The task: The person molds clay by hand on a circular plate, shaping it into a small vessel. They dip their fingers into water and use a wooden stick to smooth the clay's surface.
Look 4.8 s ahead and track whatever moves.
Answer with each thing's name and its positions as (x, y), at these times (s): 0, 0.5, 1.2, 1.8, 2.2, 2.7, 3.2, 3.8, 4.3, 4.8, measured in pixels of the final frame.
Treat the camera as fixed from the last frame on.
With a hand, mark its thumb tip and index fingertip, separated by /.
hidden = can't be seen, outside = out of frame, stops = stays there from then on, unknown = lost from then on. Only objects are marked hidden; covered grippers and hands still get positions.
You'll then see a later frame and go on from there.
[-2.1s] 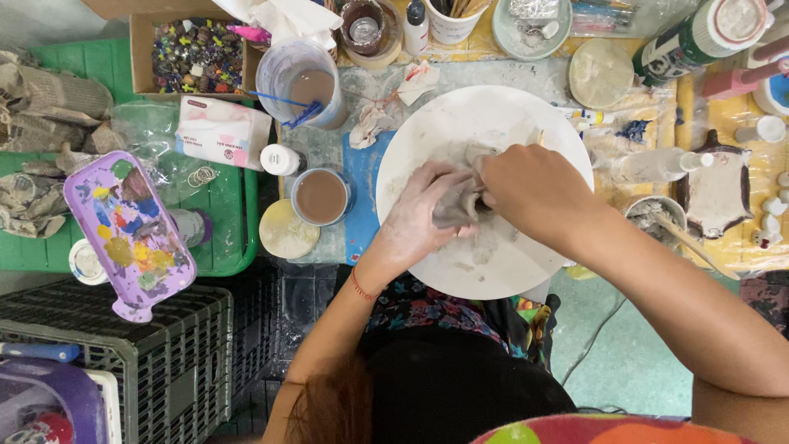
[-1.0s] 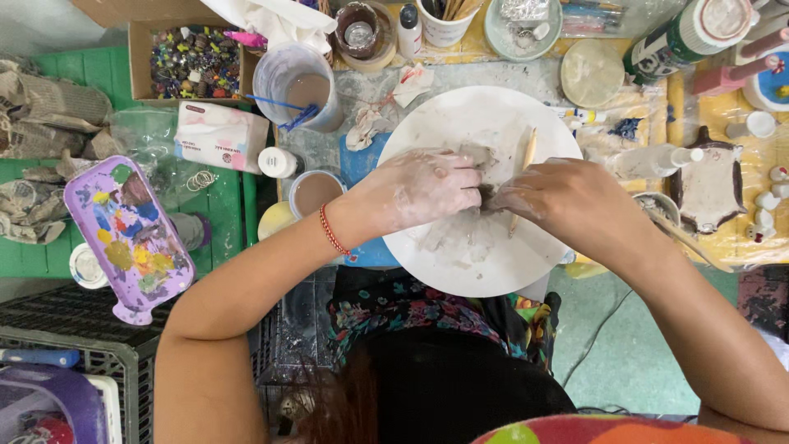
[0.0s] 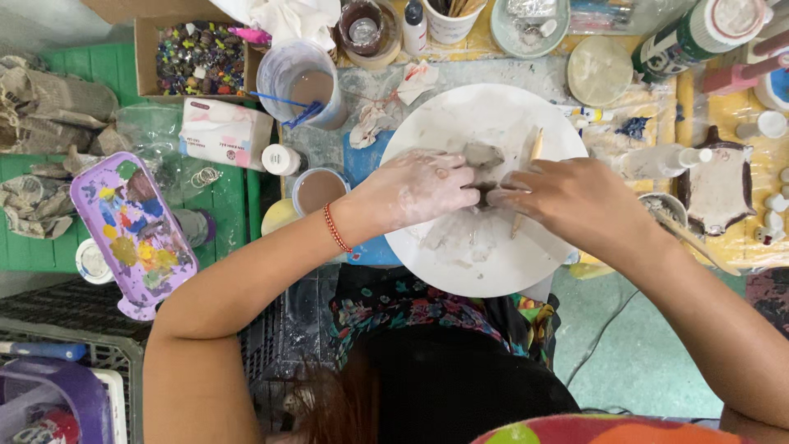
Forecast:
small clay vessel: (483, 195) (483, 193) (476, 199) (473, 205) (472, 208) (465, 206) (460, 199) (466, 190) stops
left hand: (455, 204)/(464, 201) (455, 200)/(461, 197) (444, 203)/(455, 198) (444, 221)/(455, 204) (454, 226)/(459, 202) (476, 239)/(454, 177) (469, 224)/(451, 161) (474, 209)/(483, 150) (467, 206)/(476, 157) (470, 208)/(488, 166)
right hand: (535, 204)/(502, 194) (515, 200)/(499, 193) (515, 214)/(488, 203) (476, 226)/(482, 214) (506, 227)/(486, 208) (511, 208)/(478, 200) (505, 201)/(473, 195) (500, 199)/(483, 186) (503, 192)/(486, 185) (504, 200)/(488, 188)

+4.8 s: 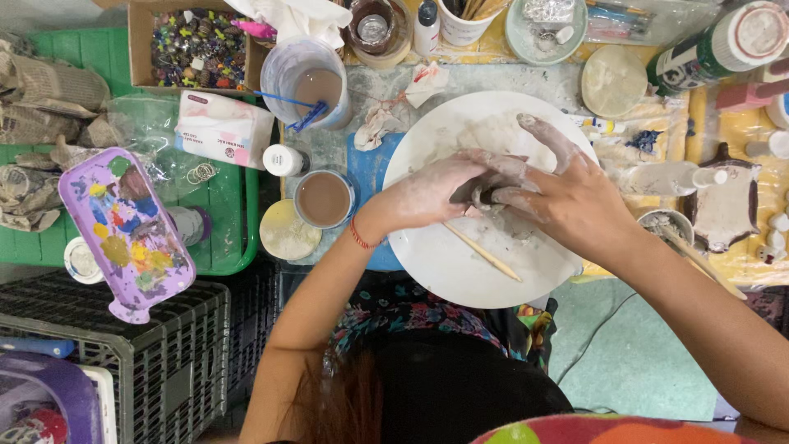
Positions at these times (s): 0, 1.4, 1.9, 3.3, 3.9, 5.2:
small clay vessel: (480, 194) (480, 207) (479, 204) (481, 197) (482, 203) (470, 211)
left hand: (478, 215)/(499, 174) (470, 233)/(488, 174) (481, 213)/(478, 177) (483, 202)/(478, 173) (482, 228)/(489, 161) (479, 240)/(460, 152)
right hand: (514, 210)/(498, 197) (501, 212)/(522, 202) (497, 207)/(514, 192) (501, 197)/(512, 178) (498, 202)/(513, 183) (498, 206)/(497, 201)

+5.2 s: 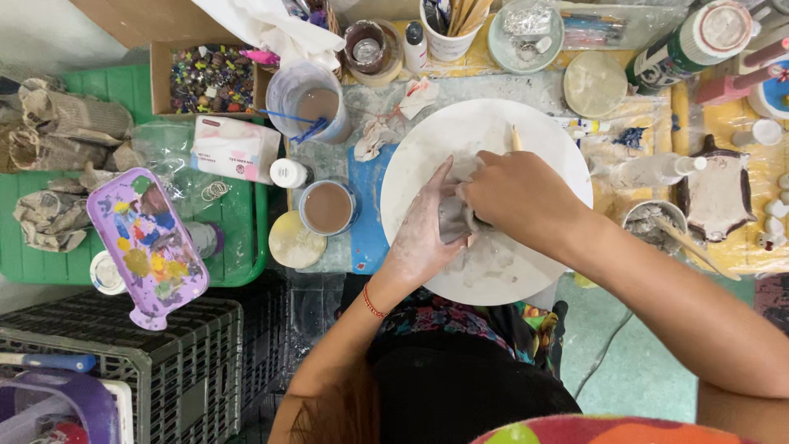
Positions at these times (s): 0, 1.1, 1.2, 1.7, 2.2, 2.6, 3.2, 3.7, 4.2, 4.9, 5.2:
small clay vessel: (460, 213) (463, 215) (464, 213) (464, 214) (472, 213) (479, 209) (475, 207) (475, 207) (475, 207) (474, 207) (469, 205)
gray clay lump: hidden hidden hidden hidden hidden hidden (445, 198) (439, 196) (402, 165) (459, 140) (459, 140)
left hand: (471, 242)/(447, 158) (475, 239)/(439, 160) (473, 239)/(438, 160) (467, 236)/(445, 163) (474, 224)/(462, 190) (468, 205)/(467, 189) (453, 200)/(460, 180) (453, 193)/(458, 178) (428, 162)/(427, 143) (458, 223)/(473, 206) (464, 225)/(464, 213)
right hand: (486, 207)/(485, 203) (489, 205)/(475, 197) (497, 201)/(494, 191) (483, 209)/(489, 194) (490, 207)/(498, 194) (490, 202)/(497, 193) (493, 197)/(500, 185) (491, 185)/(492, 162) (497, 195)/(493, 173) (490, 231)/(491, 213) (542, 189)/(555, 172)

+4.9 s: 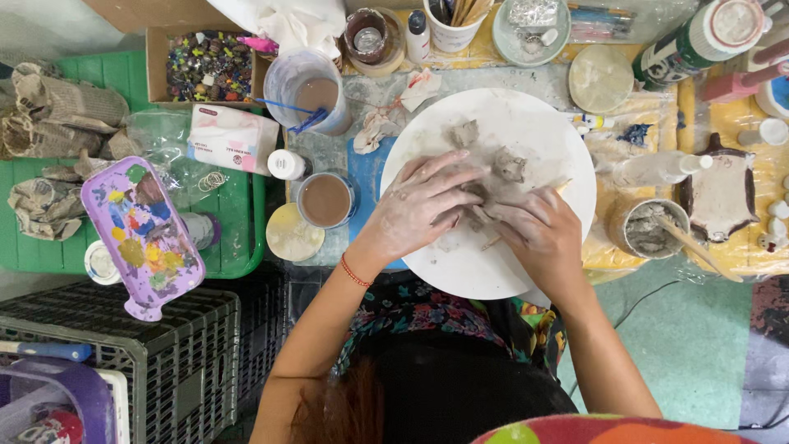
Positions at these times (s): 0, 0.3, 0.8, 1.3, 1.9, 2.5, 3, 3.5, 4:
gray clay lump: hidden (561, 171) (448, 149) stops
left hand: (459, 218)/(475, 201) (465, 220)/(465, 207) (473, 219)/(467, 205) (476, 218)/(476, 204) (461, 218)/(466, 196) (453, 220)/(471, 153) (455, 229)/(481, 166) (463, 228)/(475, 170) (480, 230)/(489, 179)
right hand: (491, 226)/(493, 209) (546, 184)/(560, 167) (509, 212)/(500, 196) (492, 198)/(495, 183) (493, 216)/(481, 195) (479, 220)/(487, 201) (484, 206)/(487, 204) (493, 197)/(500, 190) (511, 243)/(516, 223)

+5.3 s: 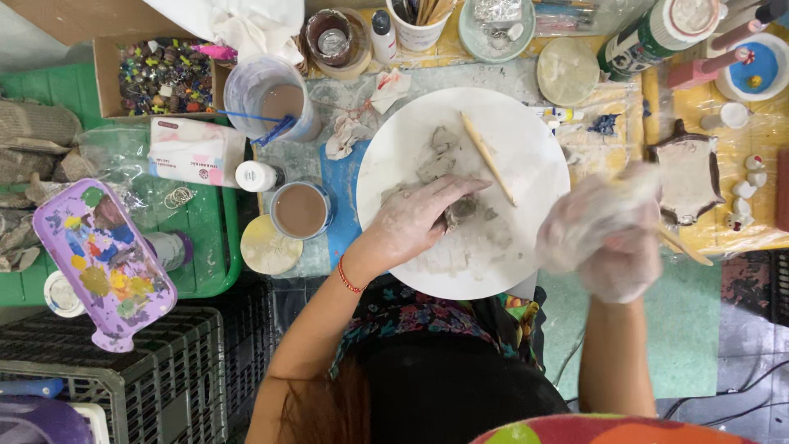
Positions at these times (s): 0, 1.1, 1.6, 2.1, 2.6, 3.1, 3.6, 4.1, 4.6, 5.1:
clear spray bottle: (598, 216) (553, 253) (522, 234) (503, 237) (519, 242) (524, 241) (522, 250) (527, 251) (546, 227) (605, 126)
left hand: (441, 222)/(488, 179) (453, 231)/(480, 166) (454, 232)/(480, 169) (456, 229)/(479, 166) (456, 229)/(476, 165) (457, 234)/(460, 166) (466, 235)/(466, 168) (475, 218)/(456, 165) (471, 220)/(456, 167) (467, 226)/(448, 175)
right hand: (629, 216)/(613, 185) (585, 237)/(560, 202) (496, 251)/(519, 184) (486, 258)/(487, 205) (504, 258)/(504, 205) (510, 258)/(520, 213) (494, 262)/(501, 221) (502, 270)/(511, 225) (519, 236)/(539, 209) (587, 126)/(649, 97)

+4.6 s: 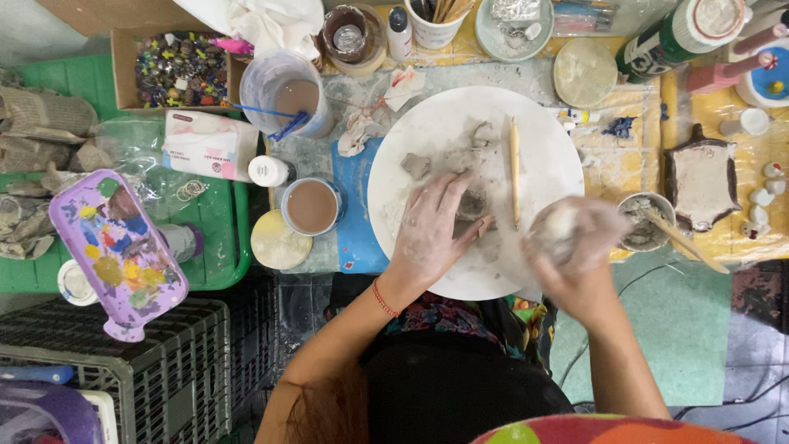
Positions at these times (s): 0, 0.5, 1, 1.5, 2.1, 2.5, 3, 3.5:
clear spray bottle: (561, 232) (623, 132) (618, 96) stops
left hand: (484, 222)/(472, 169) (481, 228)/(464, 177) (471, 225)/(462, 173) (465, 224)/(461, 168) (470, 225)/(468, 171) (468, 233)/(464, 166) (350, 215)/(308, 178) (342, 225)/(284, 183)
right hand: (533, 240)/(554, 213) (605, 132)/(671, 104) (487, 245)/(483, 220) (498, 228)/(487, 206) (491, 214)/(485, 200) (503, 209)/(499, 175) (470, 241)/(471, 231) (323, 245)/(314, 198)

